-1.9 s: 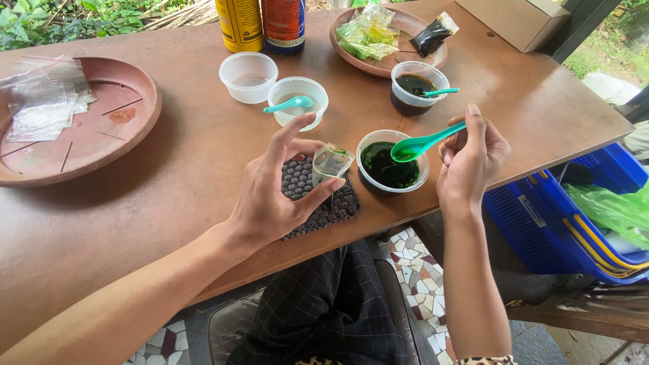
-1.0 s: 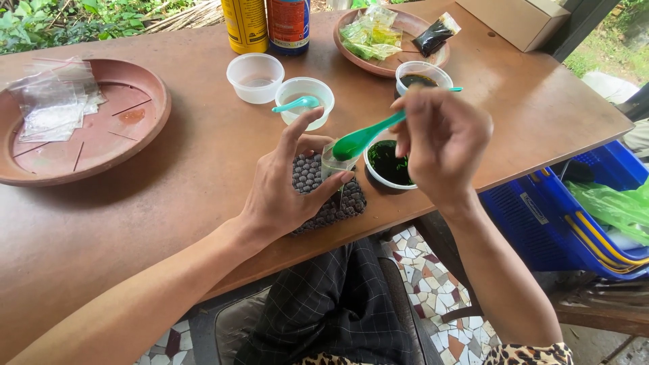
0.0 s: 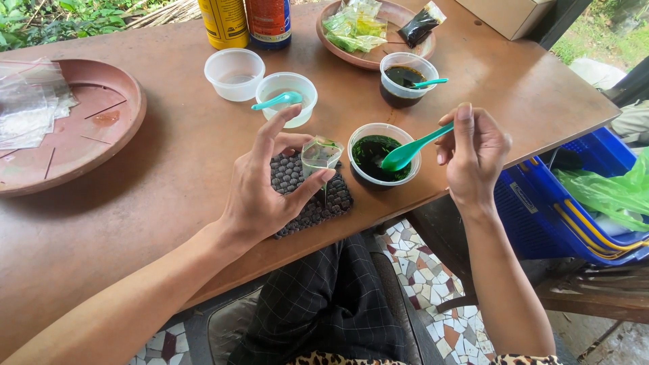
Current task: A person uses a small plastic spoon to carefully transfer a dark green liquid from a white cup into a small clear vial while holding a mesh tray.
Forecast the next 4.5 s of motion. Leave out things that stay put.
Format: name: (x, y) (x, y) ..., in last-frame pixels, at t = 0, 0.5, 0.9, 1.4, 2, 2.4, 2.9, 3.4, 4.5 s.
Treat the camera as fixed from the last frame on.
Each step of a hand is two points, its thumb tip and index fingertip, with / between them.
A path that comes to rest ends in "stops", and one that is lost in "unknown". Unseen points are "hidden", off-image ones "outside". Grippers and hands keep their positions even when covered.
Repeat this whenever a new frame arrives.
green plastic soup spoon: (416, 146) (405, 115) (421, 132) (427, 124) (410, 134) (406, 139) (416, 131) (382, 117) (412, 119)
right hand: (464, 108)/(441, 126) (459, 90)/(441, 100) (472, 97)/(451, 112) (483, 101)/(463, 109) (456, 102)/(437, 118) (446, 101)/(427, 120) (447, 91)/(433, 114) (418, 69)/(402, 97) (473, 84)/(444, 104)

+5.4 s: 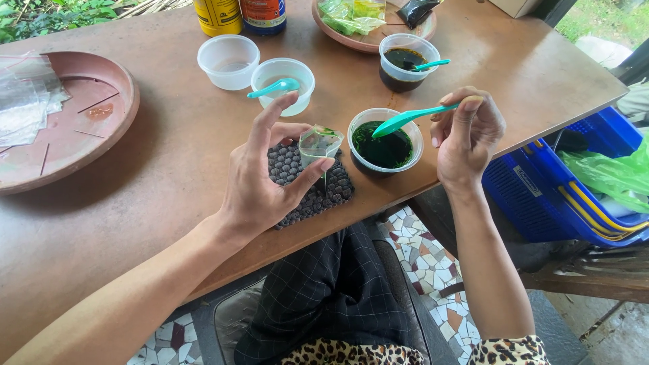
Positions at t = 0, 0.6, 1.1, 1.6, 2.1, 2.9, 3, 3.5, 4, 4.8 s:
green plastic soup spoon: (408, 117) (404, 118) (403, 120) (404, 122) (394, 109) (420, 103) (419, 103) (418, 103) (417, 108) (409, 113)
right hand: (469, 101)/(442, 103) (458, 94)/(434, 104) (452, 95)/(428, 102) (452, 95)/(428, 102) (442, 88)/(418, 94) (487, 85)/(455, 91) (482, 83)/(452, 90) (479, 78)/(451, 89) (476, 80)/(446, 94) (465, 72)/(437, 92)

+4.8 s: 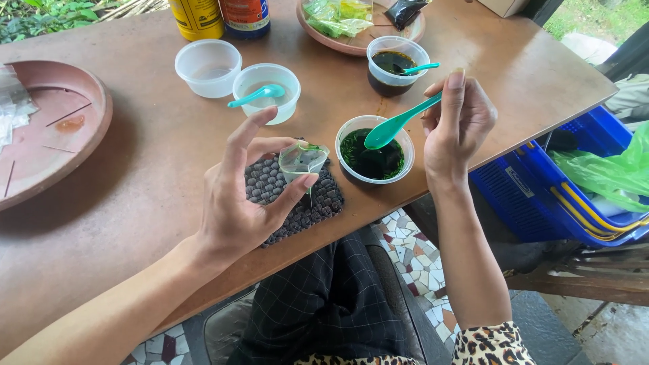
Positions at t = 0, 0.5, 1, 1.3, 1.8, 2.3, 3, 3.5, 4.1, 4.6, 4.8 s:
green plastic soup spoon: (400, 121) (399, 121) (395, 127) (396, 127) (402, 126) (409, 113) (347, 113) (327, 136) (419, 108) (409, 109) (408, 112)
right hand: (458, 78)/(428, 99) (452, 77)/(423, 97) (439, 77)/(411, 102) (436, 75)/(409, 104) (434, 70)/(413, 103) (440, 54)/(422, 89) (384, 41)/(362, 73) (367, 125)/(354, 124) (497, 73)/(460, 91) (472, 76)/(438, 96) (471, 81)/(438, 99)

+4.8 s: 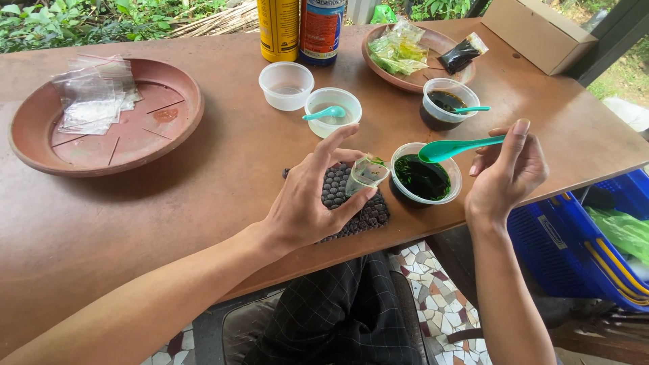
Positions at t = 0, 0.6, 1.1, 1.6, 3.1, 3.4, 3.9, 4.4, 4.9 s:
green plastic soup spoon: (459, 146) (459, 148) (455, 151) (450, 154) (432, 140) (413, 142) (395, 155) (452, 138) (442, 157)
right hand: (524, 126)/(489, 138) (522, 129)/(490, 142) (518, 133)/(487, 143) (507, 131)/(479, 143) (468, 91)/(449, 119) (459, 91)/(435, 119) (434, 149)/(423, 143) (526, 114)/(490, 128) (490, 132)/(468, 139)

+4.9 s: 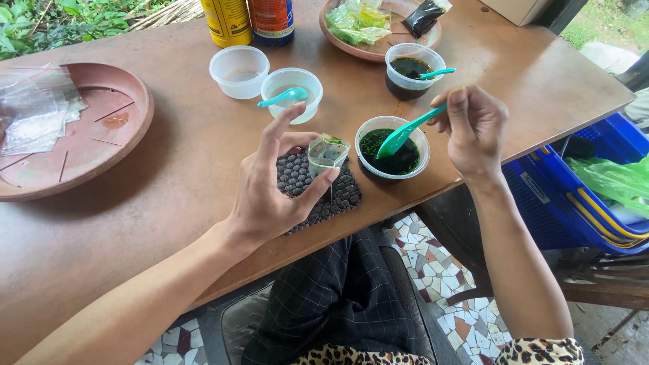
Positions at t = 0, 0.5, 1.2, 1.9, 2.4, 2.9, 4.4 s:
green plastic soup spoon: (409, 128) (418, 113) (405, 111) (427, 115) (428, 124) (418, 116) (418, 135)
right hand: (453, 95)/(433, 104) (473, 81)/(451, 91) (467, 84)/(438, 96) (493, 89)/(462, 103) (486, 107)/(462, 115) (472, 104)/(453, 110) (464, 90)/(439, 117)

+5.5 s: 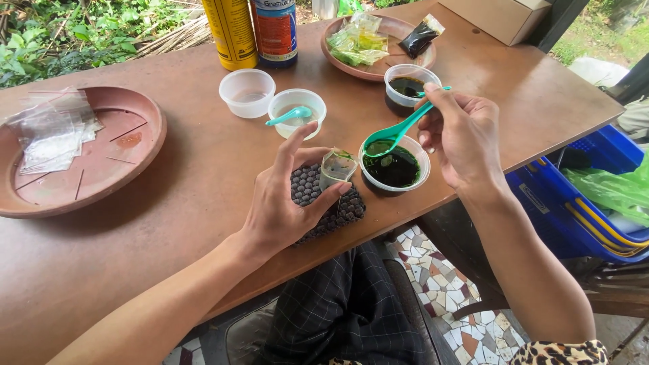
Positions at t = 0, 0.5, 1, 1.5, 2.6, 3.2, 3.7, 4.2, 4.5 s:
green plastic soup spoon: (400, 129) (371, 136) (399, 125) (421, 121) (411, 129) (414, 128) (418, 134) (408, 135) (421, 134)
left hand: (346, 186)/(314, 127) (345, 186)/(314, 127) (343, 182)/(313, 126) (339, 179)/(306, 123) (330, 176)/(309, 126) (333, 177)/(306, 122) (341, 187)/(308, 122) stops
right hand: (429, 84)/(419, 112) (408, 99)/(394, 123) (465, 104)/(439, 112) (478, 96)/(449, 112) (463, 105)/(439, 119) (466, 104)/(442, 118) (470, 106)/(444, 121) (459, 112)/(439, 121) (477, 111)/(451, 122)

